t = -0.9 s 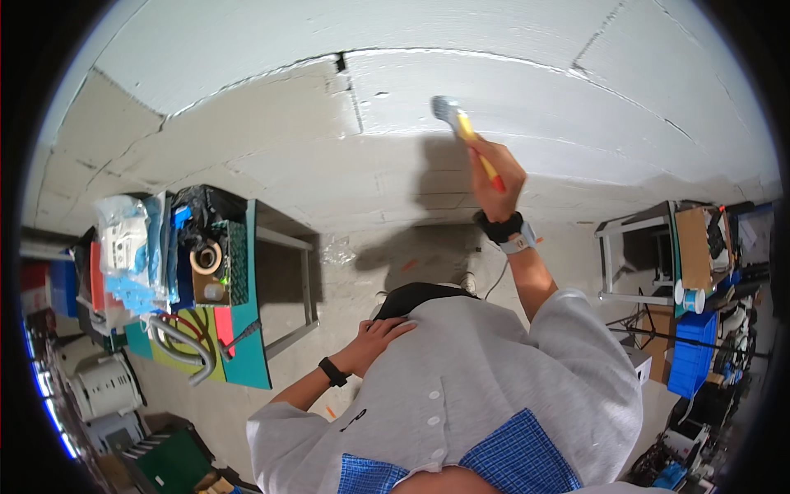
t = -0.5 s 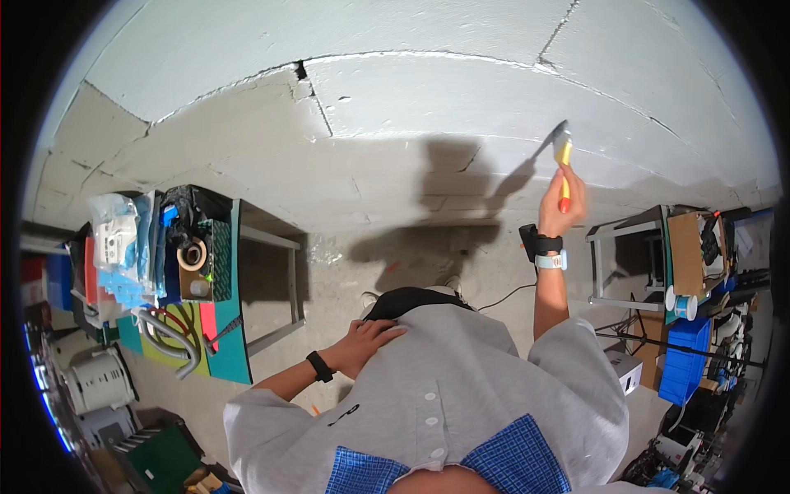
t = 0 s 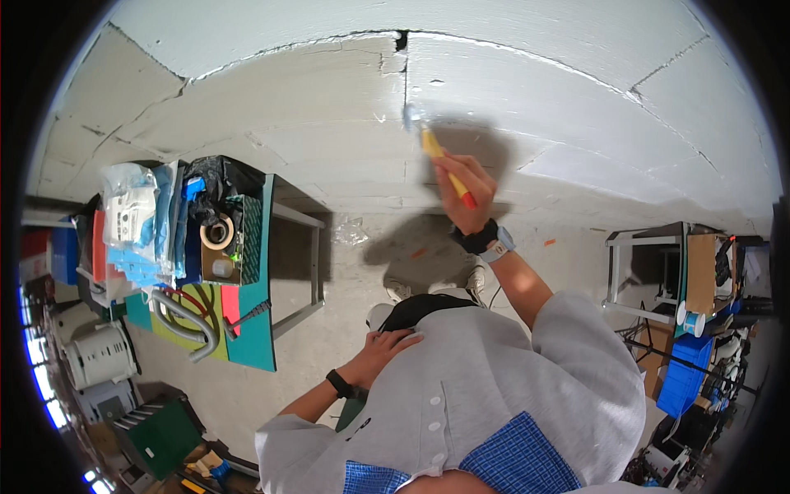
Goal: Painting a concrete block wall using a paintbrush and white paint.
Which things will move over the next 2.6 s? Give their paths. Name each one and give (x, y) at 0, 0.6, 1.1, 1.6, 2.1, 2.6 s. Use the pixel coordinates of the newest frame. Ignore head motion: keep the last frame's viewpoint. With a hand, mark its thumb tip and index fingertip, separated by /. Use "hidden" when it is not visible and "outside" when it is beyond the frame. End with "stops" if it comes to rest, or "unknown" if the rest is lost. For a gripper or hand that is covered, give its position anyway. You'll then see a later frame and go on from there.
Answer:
paintbrush with yellow and red handle: (436, 152) (605, 174) (668, 183) (684, 196) (654, 188) (672, 207)
left hand: (401, 380)/(420, 334) (391, 355)/(420, 321) (455, 341)/(475, 310) (506, 335)/(531, 309) (511, 371)/(530, 341) (533, 402)/(549, 377)
right hand: (446, 160)/(445, 151) (601, 182)/(605, 175) (661, 188)/(665, 183) (683, 201)/(688, 197) (650, 197)/(654, 190) (672, 211)/(673, 206)

